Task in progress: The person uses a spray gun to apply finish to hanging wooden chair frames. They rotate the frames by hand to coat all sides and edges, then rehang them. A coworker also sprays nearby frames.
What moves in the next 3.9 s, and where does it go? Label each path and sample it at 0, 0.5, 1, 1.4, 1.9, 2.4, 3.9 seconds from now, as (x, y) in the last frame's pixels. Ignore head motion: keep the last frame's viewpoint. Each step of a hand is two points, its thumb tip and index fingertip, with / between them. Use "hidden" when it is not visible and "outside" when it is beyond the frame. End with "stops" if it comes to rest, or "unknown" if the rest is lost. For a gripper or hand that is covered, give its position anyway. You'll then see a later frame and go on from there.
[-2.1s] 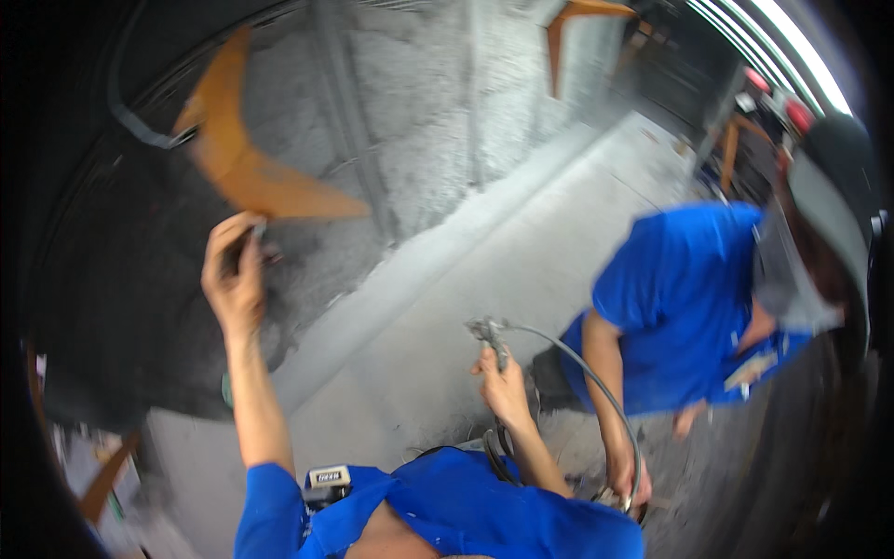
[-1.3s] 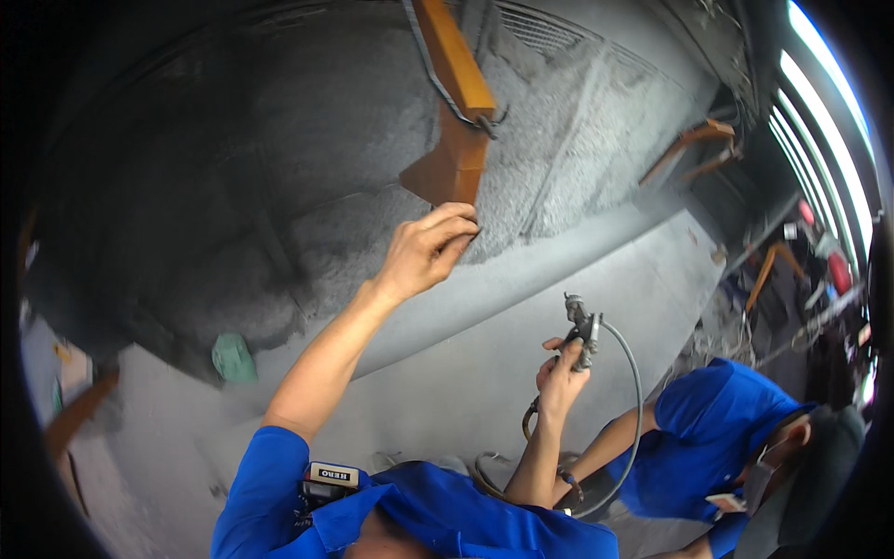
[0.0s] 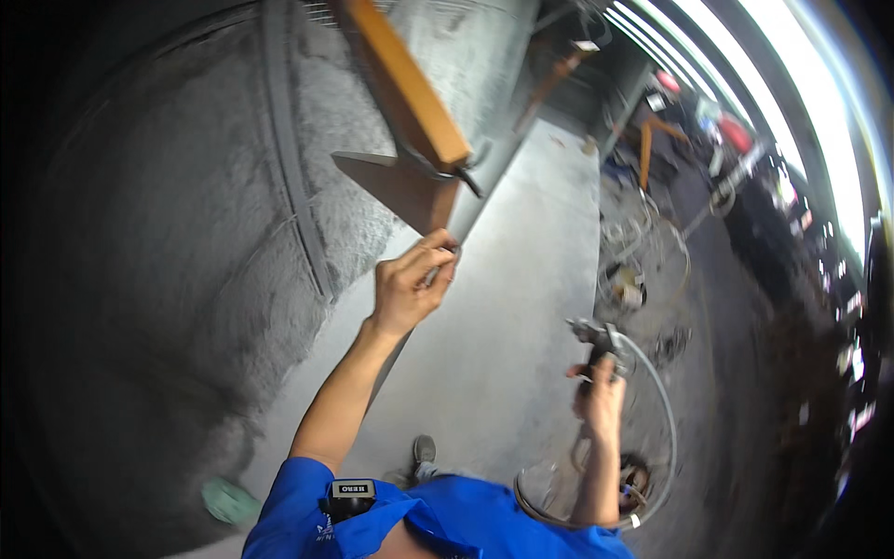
metal spray gun with hoses: (601, 347) (824, 102) (850, 208) hidden hidden (680, 293) (667, 285)
V-shaped wooden chair frame: (426, 175) (397, 159) (382, 163) (425, 160) (466, 148) (525, 154) (525, 100)
left hand: (446, 256)/(443, 254) (431, 235)/(427, 232) (421, 242)/(412, 232) (453, 237)/(445, 227) (483, 253)/(477, 243) (541, 263)/(543, 234) (555, 159)/(549, 138)

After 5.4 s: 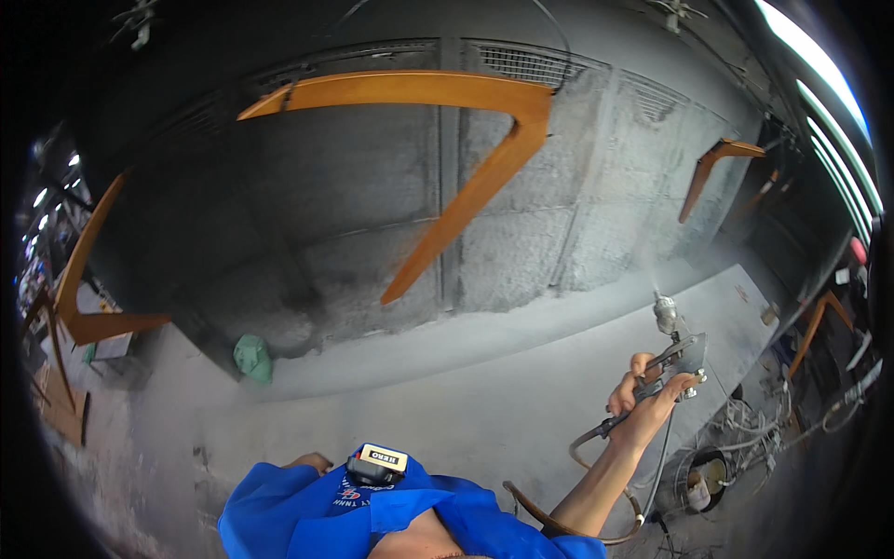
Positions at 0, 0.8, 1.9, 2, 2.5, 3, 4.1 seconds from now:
metal spray gun with hoses: (675, 352) (650, 402) (713, 416) (667, 418) (563, 422) (701, 384) (478, 423)
left hand: (333, 455)/(331, 455) (358, 493)/(356, 483) (386, 465)/(383, 462) (397, 457)/(395, 451) (356, 517)/(353, 510) (398, 465)/(396, 459) (213, 370)/(212, 370)
right hand: (694, 380)/(631, 371) (625, 443)/(646, 382) (694, 459)/(678, 423) (654, 450)/(646, 417) (560, 437)/(550, 426) (701, 413)/(671, 405) (487, 408)/(469, 413)

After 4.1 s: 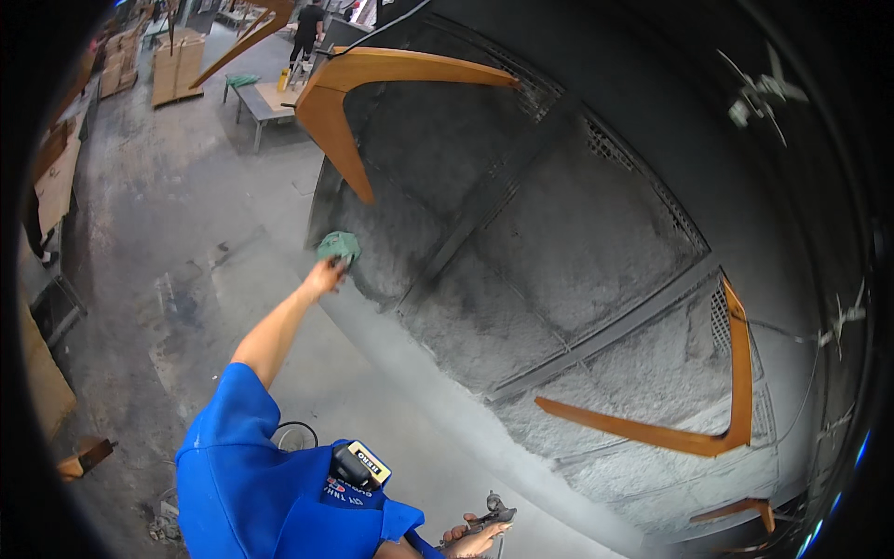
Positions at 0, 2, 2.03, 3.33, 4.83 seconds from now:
metal spray gun with hoses: (489, 520) (461, 366) (444, 357) (482, 386) (483, 447)
V-shaped wooden chair frame: (321, 98) (360, 94) (359, 91) (402, 122) (393, 115)
left hand: (345, 260)/(339, 254) (365, 282)/(388, 294) (364, 289)/(387, 303) (282, 289)/(292, 298) (369, 131)/(379, 135)
right hand: (510, 520)/(486, 507) (443, 456)/(483, 360) (426, 437)/(463, 347) (470, 407)/(482, 372) (507, 454)/(494, 444)

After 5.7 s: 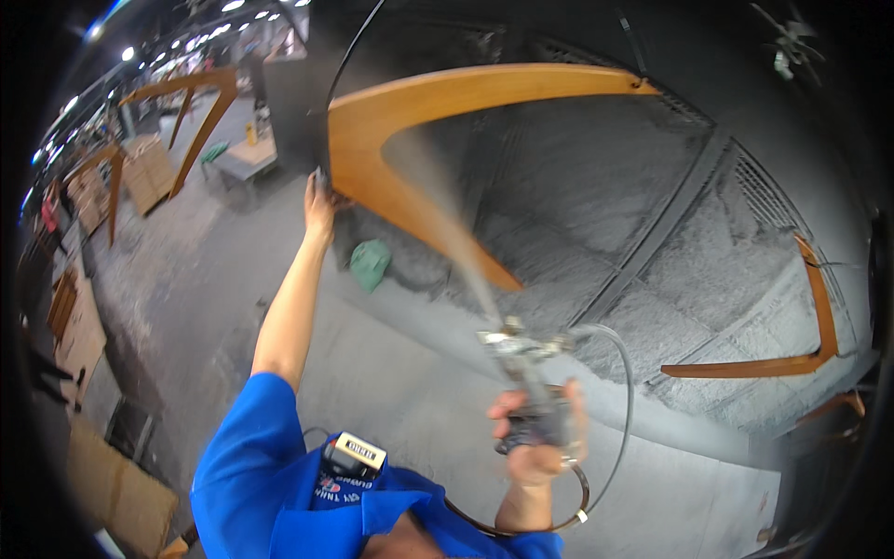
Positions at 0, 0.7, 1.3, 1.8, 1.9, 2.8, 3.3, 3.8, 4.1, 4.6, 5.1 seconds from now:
metal spray gun with hoses: (531, 384) (549, 413) (660, 436) (485, 400) (458, 396) (450, 377) (543, 416) (624, 417) (783, 383) (735, 81) (687, 54)
V-shaped wooden chair frame: (356, 140) (367, 140) (371, 132) (408, 134) (411, 133) (418, 120) (415, 118) (492, 173) (555, 185) (514, 170) (533, 181)
left hand: (321, 177)/(321, 169) (333, 167)/(338, 161) (338, 157)/(349, 154) (368, 161)/(377, 159) (370, 161)/(380, 161) (380, 155)/(387, 160) (374, 152)/(383, 159) (445, 207)/(457, 218) (527, 238)/(531, 244) (491, 203)/(502, 209) (509, 210)/(521, 223)
right hand: (552, 466)/(565, 373) (556, 473)/(587, 394) (677, 476)/(700, 420) (510, 466)/(517, 373) (480, 448)/(492, 364) (450, 421)/(470, 357) (567, 418)/(558, 404) (650, 428)/(646, 398) (817, 456)/(801, 343) (743, 35)/(726, 72) (686, 12)/(688, 60)

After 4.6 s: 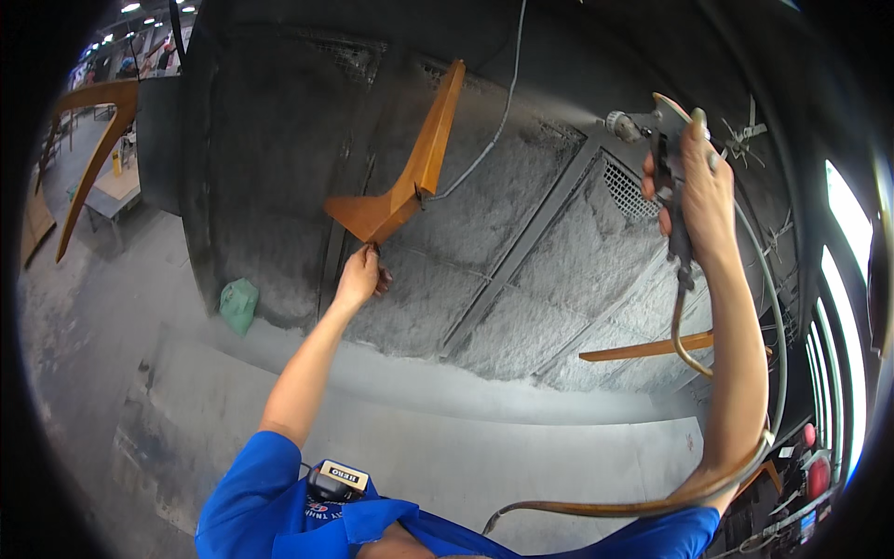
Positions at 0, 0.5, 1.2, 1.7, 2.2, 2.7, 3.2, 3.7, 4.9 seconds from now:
metal spray gun with hoses: (665, 147) (616, 112) (586, 520) (439, 505) (628, 545) (569, 518) (586, 525) (663, 482) (701, 472)
V-shaped wooden chair frame: (394, 210) (411, 216) (506, 244) (503, 321) (529, 287) (553, 254) (552, 247) (571, 278) (571, 278)
left hand: (371, 246)/(382, 251) (391, 252)/(402, 262) (504, 254)/(482, 214) (568, 251)/(553, 238) (571, 246)/(575, 236) (581, 233)/(592, 223) (584, 226)/(594, 225) (479, 321)/(476, 310) (298, 350)/(298, 348)
right hand: (693, 113)/(652, 132) (633, 76)/(611, 113) (554, 551)/(592, 517) (427, 523)/(431, 494) outside/(633, 544) (563, 525)/(575, 507) (596, 527)/(599, 518) (687, 482)/(684, 457) (731, 481)/(702, 469)

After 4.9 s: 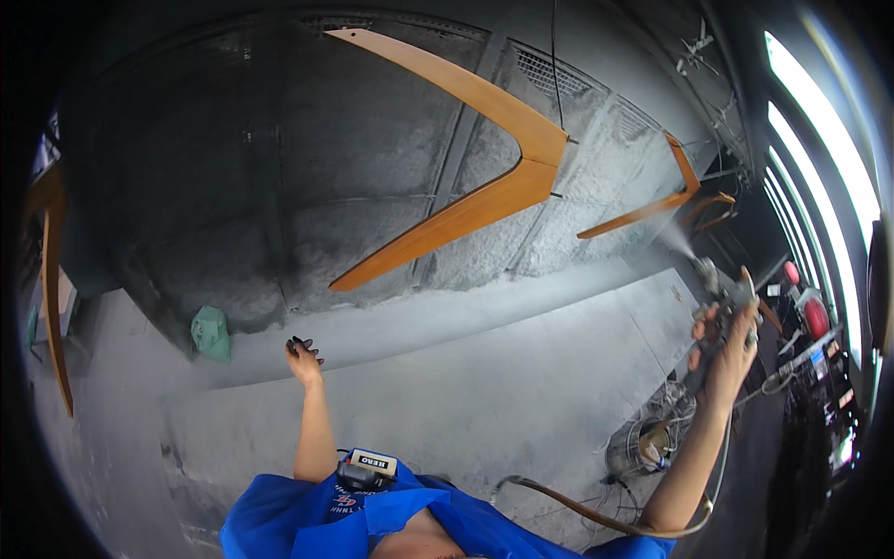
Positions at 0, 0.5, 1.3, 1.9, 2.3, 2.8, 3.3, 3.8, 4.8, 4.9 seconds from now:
metal spray gun with hoses: (724, 296) (693, 247) (722, 339) (579, 371) (729, 329) (538, 425) (662, 337) (659, 370) (517, 427) (501, 427)
V-shaped wooden chair frame: (542, 158) (569, 172) (522, 152) (601, 189) stops
left hand: (296, 339)/(294, 337) (318, 342)/(328, 347) (296, 318)/(305, 325) (289, 449)/(295, 463) (302, 494)/(309, 503) (405, 463)/(399, 457) (342, 516)/(341, 521) (404, 462)/(398, 463) (390, 493)/(385, 494) (368, 503)/(369, 505)
right hand: (752, 297)/(723, 295) (763, 252)/(701, 187) (729, 349)/(730, 308) (575, 381)/(580, 349) (733, 335)/(737, 311) (539, 437)/(531, 408) (670, 341)/(664, 319) (660, 378)/(658, 352) (508, 421)/(507, 423) (490, 424)/(491, 427)

